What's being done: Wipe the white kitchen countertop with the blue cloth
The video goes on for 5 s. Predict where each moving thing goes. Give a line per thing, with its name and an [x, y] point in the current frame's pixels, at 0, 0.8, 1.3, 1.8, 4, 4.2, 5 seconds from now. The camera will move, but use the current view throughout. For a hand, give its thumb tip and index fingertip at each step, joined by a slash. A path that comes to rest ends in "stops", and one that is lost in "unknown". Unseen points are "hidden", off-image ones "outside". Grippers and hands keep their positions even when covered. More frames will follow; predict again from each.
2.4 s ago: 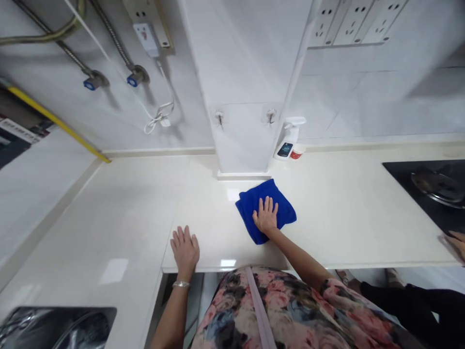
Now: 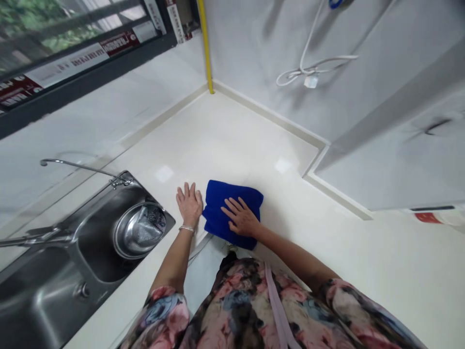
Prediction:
blue cloth: [232, 212] [331, 280] [338, 279] [308, 217] [338, 244] [328, 225] [254, 212]
right hand: [229, 222]/[221, 208] [329, 286]/[324, 266] [331, 281]/[331, 258] [303, 220]/[302, 201] [331, 249]/[328, 228] [321, 226]/[320, 208] [247, 218]/[247, 199]

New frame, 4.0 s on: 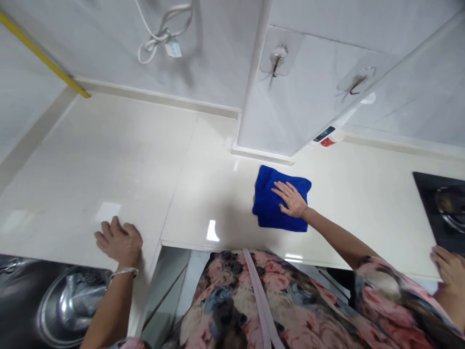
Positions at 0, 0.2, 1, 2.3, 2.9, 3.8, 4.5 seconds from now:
blue cloth: [281, 199] [269, 188] [201, 213] [279, 235] [239, 192] [219, 160] [173, 202]
right hand: [279, 205]/[270, 190] [265, 191]/[258, 176] [197, 222]/[189, 204] [279, 244]/[267, 230] [237, 198]/[229, 185] [216, 161]/[216, 148] [169, 213]/[161, 198]

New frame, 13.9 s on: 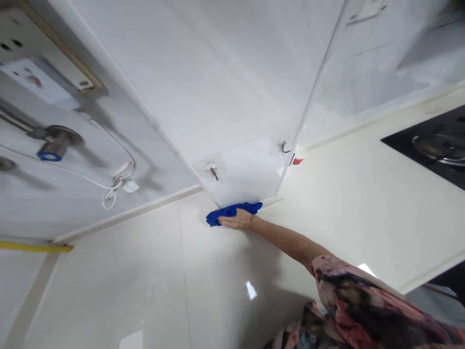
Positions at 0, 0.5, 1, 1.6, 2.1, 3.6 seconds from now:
blue cloth: [232, 212] [275, 200] [310, 170] [276, 195] [248, 213] [249, 195]
right hand: [229, 221]/[219, 224] [270, 202]/[267, 205] [313, 166]/[317, 155] [279, 193]/[284, 186] [239, 224]/[238, 213] [249, 201]/[240, 188]

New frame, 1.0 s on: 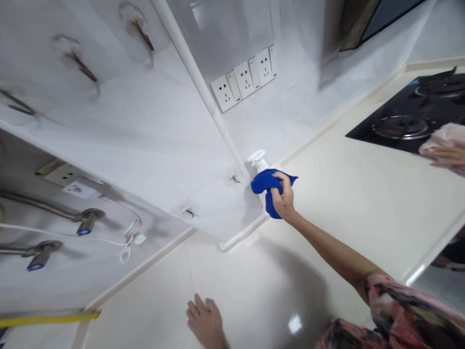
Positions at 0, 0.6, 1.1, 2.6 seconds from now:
blue cloth: [272, 188] [267, 214] [250, 236] [238, 221]
right hand: [272, 185]/[272, 175] [268, 211]/[272, 202] [243, 250]/[241, 239] [239, 226]/[229, 217]

